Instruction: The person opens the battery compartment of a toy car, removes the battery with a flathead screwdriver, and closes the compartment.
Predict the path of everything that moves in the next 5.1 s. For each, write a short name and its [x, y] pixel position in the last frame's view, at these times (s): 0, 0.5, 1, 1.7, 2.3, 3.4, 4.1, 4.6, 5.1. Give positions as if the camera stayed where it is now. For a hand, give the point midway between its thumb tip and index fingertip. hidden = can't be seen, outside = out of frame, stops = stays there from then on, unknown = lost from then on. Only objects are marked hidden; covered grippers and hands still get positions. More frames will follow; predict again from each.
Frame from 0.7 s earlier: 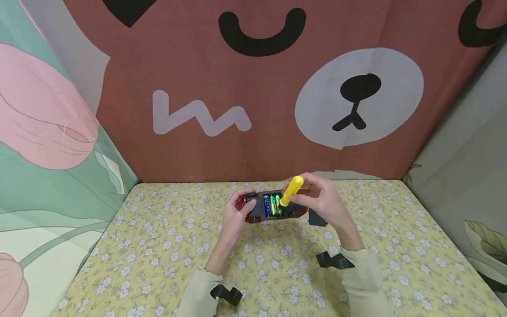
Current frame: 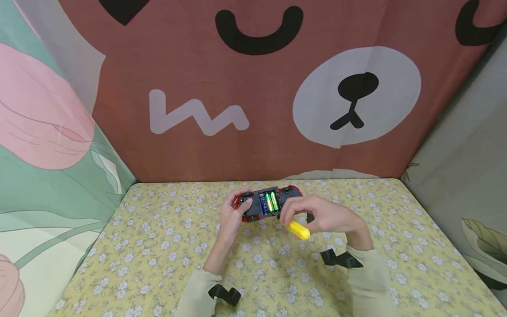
red and black toy car: [269, 203] [271, 207] [275, 209] [277, 212] [279, 214] [277, 213] stops
yellow-handled screwdriver: [296, 228] [290, 200] [298, 183] [299, 184] [304, 180] [319, 178] [331, 185] [335, 192] [337, 199]
blue battery: [264, 204] [266, 207] [269, 210] [271, 211] [273, 214] [271, 212] stops
green and yellow battery: [269, 203] [272, 206] [275, 209] [277, 211] [279, 214] [277, 212] stops
left hand: [253, 195] [256, 197] [260, 198] [262, 200] [264, 201] [262, 200] stops
right hand: [291, 232] [288, 205] [297, 184] [299, 182] [305, 173] [326, 165] [337, 171] [339, 177] [341, 186]

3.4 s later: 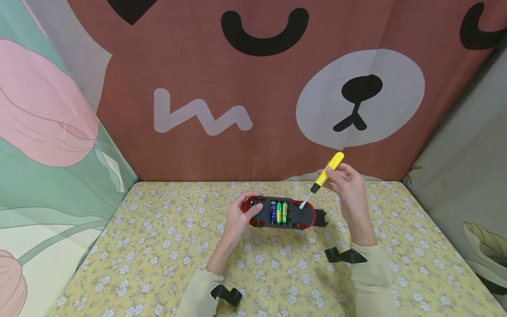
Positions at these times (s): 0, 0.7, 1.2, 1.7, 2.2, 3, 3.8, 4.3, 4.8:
yellow-handled screwdriver: [322, 179] [335, 186] [337, 193] [339, 200] [341, 207] [343, 215] stops
right hand: [328, 166] [340, 172] [341, 179] [343, 187] [344, 196] [347, 206] [349, 198] [341, 179] [324, 180]

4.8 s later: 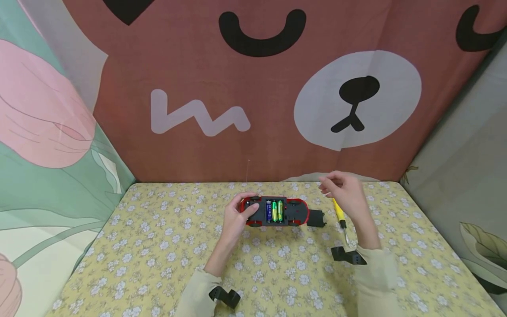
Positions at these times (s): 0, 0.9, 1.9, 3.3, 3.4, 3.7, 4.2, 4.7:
blue battery: [269, 211] [269, 211] [270, 214] [271, 217] [271, 216] [271, 216] [271, 210] [283, 195]
right hand: [322, 181] [286, 198] [270, 207] [272, 209] [272, 209] [271, 209] [269, 201] [282, 188]

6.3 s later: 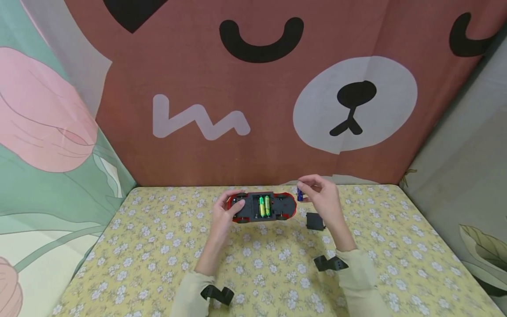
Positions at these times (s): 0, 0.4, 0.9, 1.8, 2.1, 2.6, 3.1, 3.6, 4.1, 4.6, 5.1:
red and black toy car: [262, 207] [251, 202] [248, 201] [241, 199] [239, 199] [239, 198] [240, 199] [242, 200] [242, 201] [244, 202] [248, 203]
blue battery: [299, 193] [300, 194] [298, 199] [286, 212] [284, 218] [282, 222] stops
green and yellow battery: [261, 207] [251, 201] [248, 200] [241, 199] [239, 199] [238, 198] [240, 199] [241, 200] [242, 201] [244, 202] [247, 203]
left hand: [245, 196] [234, 192] [231, 191] [225, 190] [221, 189] [221, 189] [222, 189] [224, 190] [225, 190] [227, 190] [231, 191]
right hand: [300, 183] [300, 184] [298, 189] [287, 204] [284, 210] [283, 214] [283, 218] [282, 219] [288, 209] [302, 189] [284, 193]

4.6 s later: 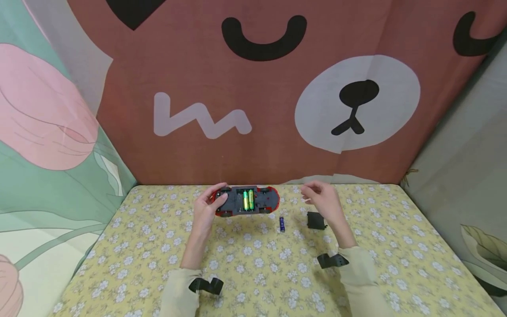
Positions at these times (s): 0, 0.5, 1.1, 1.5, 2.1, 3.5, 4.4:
left hand: [228, 189] [232, 190] [236, 191] stops
right hand: [303, 188] [285, 192] [260, 204] [259, 204] [255, 210] stops

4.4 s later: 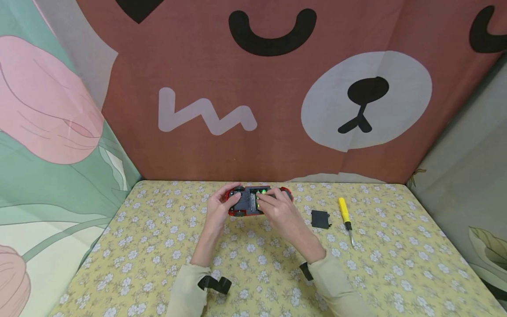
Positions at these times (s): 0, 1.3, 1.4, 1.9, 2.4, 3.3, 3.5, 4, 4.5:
green and yellow battery: [258, 200] [257, 195] [258, 197] hidden hidden hidden hidden [261, 200] [274, 194]
right hand: [260, 206] [259, 205] [258, 205] [255, 210] [254, 210] [256, 209] [255, 209] [259, 202] [274, 189]

